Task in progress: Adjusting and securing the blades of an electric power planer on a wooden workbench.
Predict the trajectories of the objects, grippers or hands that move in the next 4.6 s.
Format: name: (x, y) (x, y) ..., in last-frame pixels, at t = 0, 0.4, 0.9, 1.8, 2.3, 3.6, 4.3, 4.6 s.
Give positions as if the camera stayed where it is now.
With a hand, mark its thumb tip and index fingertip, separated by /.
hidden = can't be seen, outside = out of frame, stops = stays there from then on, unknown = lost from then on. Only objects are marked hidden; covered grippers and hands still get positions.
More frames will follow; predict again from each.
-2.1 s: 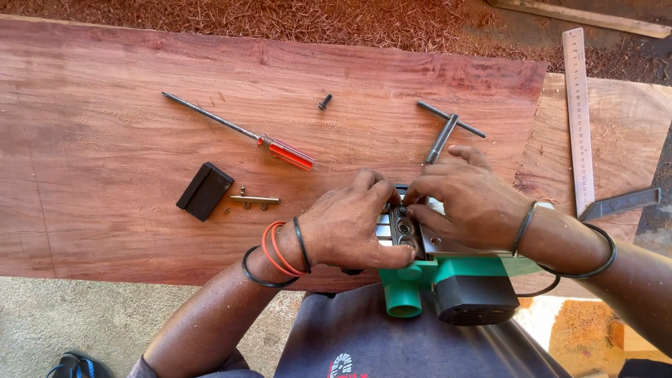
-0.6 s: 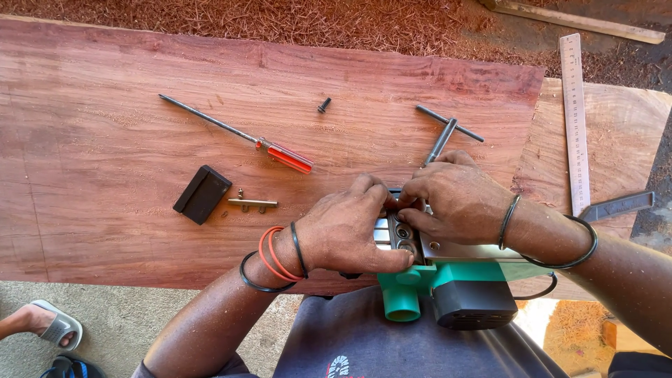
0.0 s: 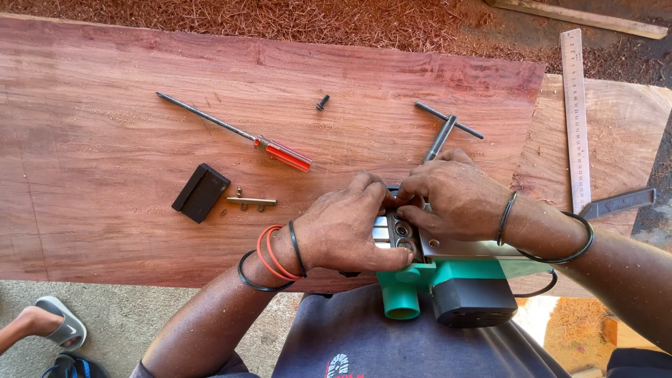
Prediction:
right hand: (406, 218)/(398, 208) (402, 216)/(400, 206) (426, 248)/(414, 238) (417, 255)/(409, 245) (413, 254)/(414, 243) (413, 255)/(413, 245) (417, 250)/(413, 243) (416, 253)/(418, 243)

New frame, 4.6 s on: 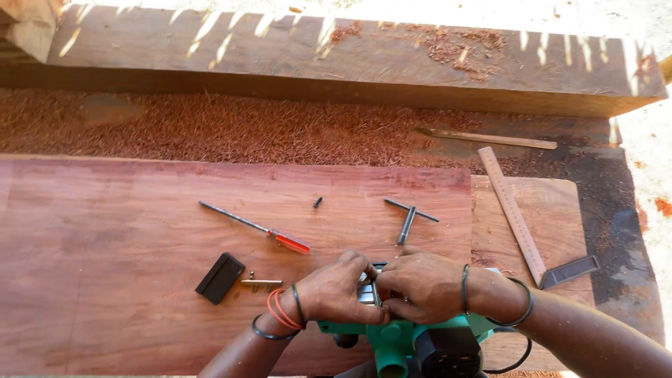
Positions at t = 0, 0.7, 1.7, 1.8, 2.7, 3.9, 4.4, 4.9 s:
green electric planer: (416, 322) (414, 319) (411, 318) (407, 320) (392, 294) (386, 274) (382, 268) (384, 268)
left hand: (381, 321)/(371, 279) (379, 321)/(369, 277) (377, 320)/(366, 277) (376, 324)/(363, 269) (343, 347)/(294, 323) (342, 331)/(295, 308) stops
right hand: (395, 313)/(395, 305) (392, 310)/(389, 303) (388, 309)/(378, 305) (388, 304)/(379, 300) (362, 274)/(366, 267) (355, 254)/(362, 243) (350, 251)/(354, 238) (349, 251)/(358, 239)

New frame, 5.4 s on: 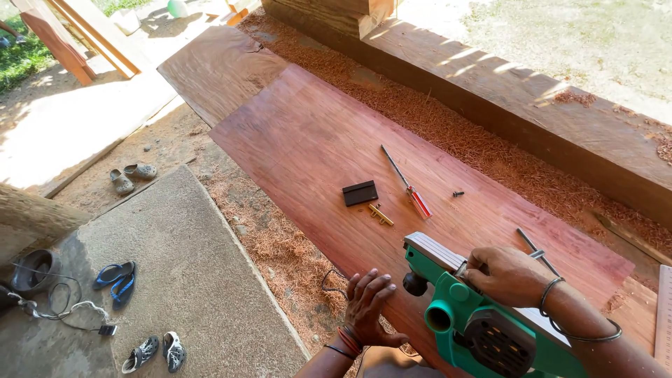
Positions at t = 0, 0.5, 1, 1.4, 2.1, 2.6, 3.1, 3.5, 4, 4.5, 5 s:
green electric planer: (486, 310) (487, 310) (487, 311) (488, 316) (481, 323) (477, 324) (486, 342) (486, 342) (493, 342) (494, 340) (490, 343)
left hand: (410, 336)/(391, 285) (410, 337)/(391, 285) (410, 338)/(391, 286) (410, 341)/(391, 288) (406, 348)/(390, 295) (397, 349)/(387, 298) (392, 333)/(387, 295) (435, 311)/(430, 299) (457, 323)/(460, 308) stops
right hand: (465, 274)/(475, 278) (468, 274)/(475, 278) (468, 275)/(476, 279) (466, 279)/(476, 283) (464, 289)/(476, 293) (467, 297)/(478, 303) (493, 319)/(500, 322) (526, 329)/(531, 332) (525, 329)/(532, 331) (493, 321)/(489, 315) (469, 312)/(463, 309)

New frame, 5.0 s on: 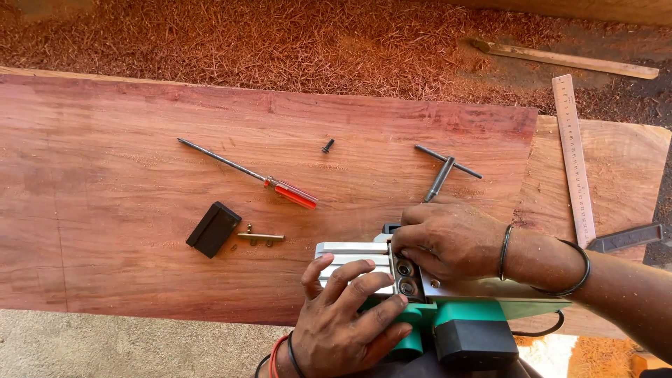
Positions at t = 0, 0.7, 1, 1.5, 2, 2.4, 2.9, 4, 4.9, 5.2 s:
left hand: (408, 328)/(401, 302) (408, 330)/(402, 305) (409, 329)/(403, 304) (412, 325)/(404, 297) (412, 325)/(415, 299) (408, 324)/(419, 304) (412, 325)/(408, 298) (412, 326)/(405, 299) (415, 329)/(421, 308) (416, 327)/(419, 307)
right hand: (406, 257)/(398, 252) (404, 257)/(401, 258) (407, 258)/(404, 261) (549, 183)/(572, 172) (562, 231)/(594, 226) (568, 220)/(603, 215) (581, 216)/(609, 211) (418, 300)/(410, 284) (578, 214)/(625, 209) (570, 211)/(596, 209)

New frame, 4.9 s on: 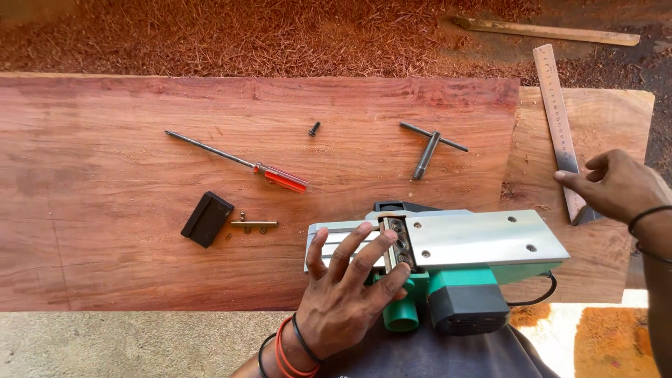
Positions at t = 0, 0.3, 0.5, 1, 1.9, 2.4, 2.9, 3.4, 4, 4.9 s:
small black bolt: (314, 129) (314, 129) (314, 129) (314, 129) (314, 129) (350, 176) (394, 235) stops
left hand: (403, 290)/(407, 270) (403, 289)/(405, 270) (404, 289)/(401, 266) (403, 291)/(397, 268) (398, 288)/(394, 267) stops
right hand: (559, 178)/(603, 169) (550, 174)/(575, 171) (466, 200)/(461, 191) (400, 223)/(403, 214) (389, 208)/(393, 198) (330, 136)/(329, 129) (411, 238)/(399, 232) (406, 243)/(400, 234) (401, 241)/(408, 226) (400, 238)/(408, 225)

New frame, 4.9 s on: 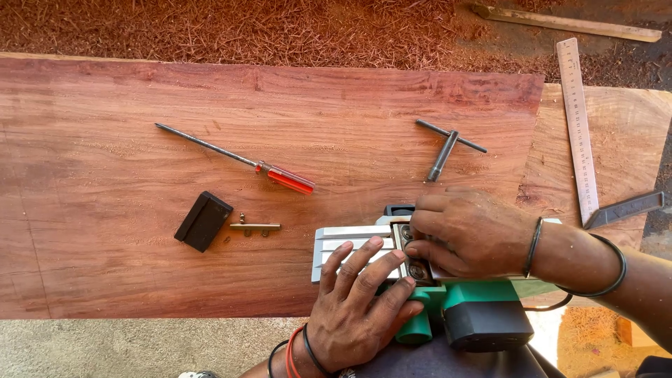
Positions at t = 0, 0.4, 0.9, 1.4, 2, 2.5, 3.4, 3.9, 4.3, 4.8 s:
green electric planer: (454, 273) (454, 274) (457, 275) (449, 289) (447, 290) (448, 288) (452, 285) stops
left hand: (418, 307)/(407, 284) (419, 309)/(407, 285) (419, 308)/(408, 284) (418, 305)/(403, 286) (412, 305)/(399, 283) (409, 301)/(399, 280) (413, 302)/(416, 283) (408, 291)/(414, 282) (411, 299)/(416, 284) (417, 302)/(417, 286)
right hand: (415, 255)/(423, 240) (419, 261)/(419, 241) (418, 257)/(423, 242) (417, 259)/(424, 243) (417, 274)/(428, 256) (417, 272)/(424, 256) stops

